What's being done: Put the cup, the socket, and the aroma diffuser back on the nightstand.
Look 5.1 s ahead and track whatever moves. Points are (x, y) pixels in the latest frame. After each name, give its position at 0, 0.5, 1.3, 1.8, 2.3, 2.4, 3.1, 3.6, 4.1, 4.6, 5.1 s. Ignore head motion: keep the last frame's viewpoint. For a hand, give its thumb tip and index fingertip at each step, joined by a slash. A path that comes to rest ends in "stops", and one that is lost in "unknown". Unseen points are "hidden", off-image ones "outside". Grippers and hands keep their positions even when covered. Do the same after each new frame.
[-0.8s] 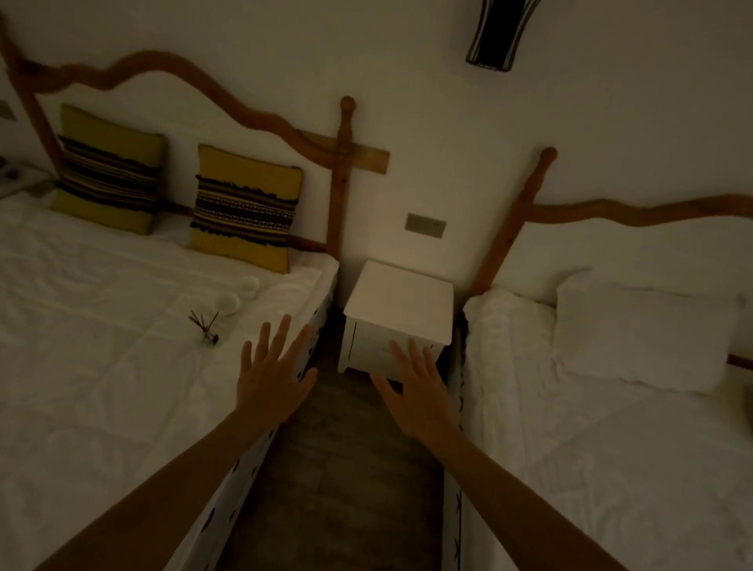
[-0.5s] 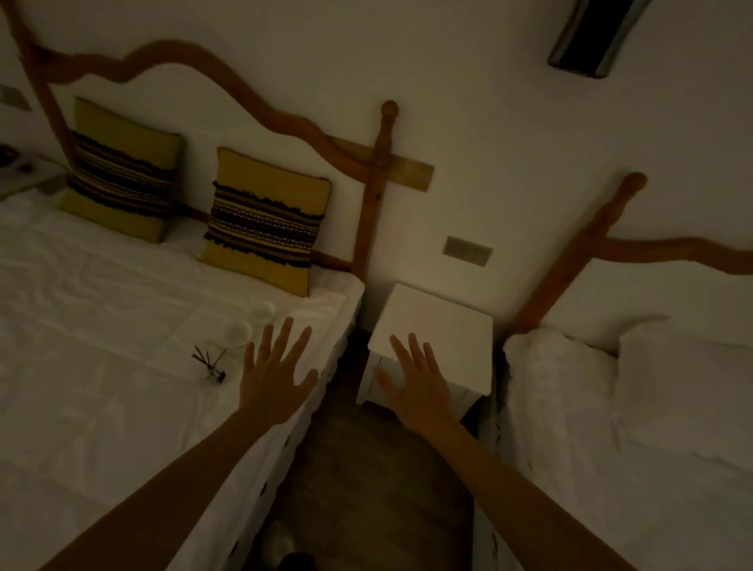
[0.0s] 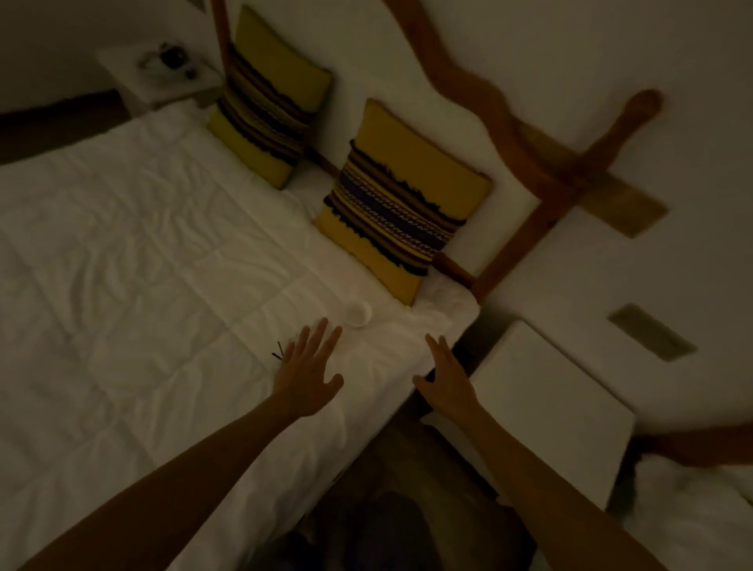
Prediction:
white cup: (326, 332) (326, 332) (328, 329) (369, 309) (471, 324) (488, 329) (536, 347) (538, 344) (538, 342) (533, 337) (533, 337)
white cup: (356, 313) (356, 313) (359, 312) (418, 305) (519, 337) (534, 344) (567, 361) stops
left hand: (344, 374)/(336, 325) (338, 325)/(314, 296) (349, 336)/(332, 315) (378, 318)/(377, 308) (467, 339)/(470, 323) (487, 341)/(494, 328) (526, 349)/(551, 343) (530, 348)/(553, 335) (529, 346)/(560, 330) (487, 324)/(512, 291) (383, 306)/(388, 261)
right hand: (411, 373)/(431, 334) (391, 324)/(387, 304) (363, 328)/(355, 298) (405, 314)/(423, 295) (502, 336)/(529, 337) (519, 340)/(544, 345) (552, 358)/(570, 357) (552, 357)/(569, 353) (552, 356)/(568, 351) (553, 323)/(558, 316) (439, 295)/(440, 282)

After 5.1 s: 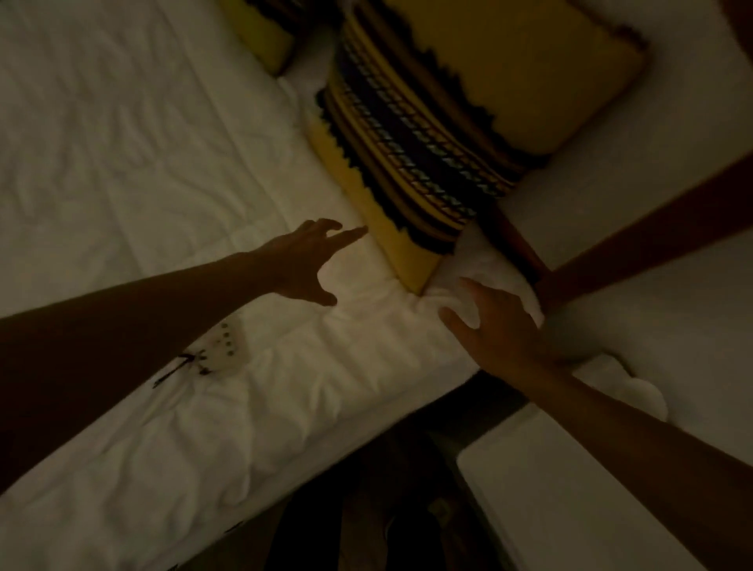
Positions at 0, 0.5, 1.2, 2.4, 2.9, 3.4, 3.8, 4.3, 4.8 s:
reed aroma diffuser with white flower: (193, 359) (193, 359) (193, 357) (444, 368) (626, 520) (701, 546) (728, 531) (717, 527) (715, 526)
white power socket block: (225, 344) (225, 344) (238, 350) (516, 398) (681, 563) outside outside outside outside
left hand: (335, 304)/(364, 221) (165, 315)/(154, 237) (183, 383)/(186, 332) (435, 381)/(448, 349) (614, 502)/(637, 491) (689, 559)/(709, 539) (711, 547)/(724, 529) (700, 544)/(705, 523) (687, 542)/(729, 494)
right hand: (441, 307)/(459, 277) (254, 296)/(271, 256) (234, 358)/(194, 326) (530, 400)/(536, 396) outside outside outside outside outside

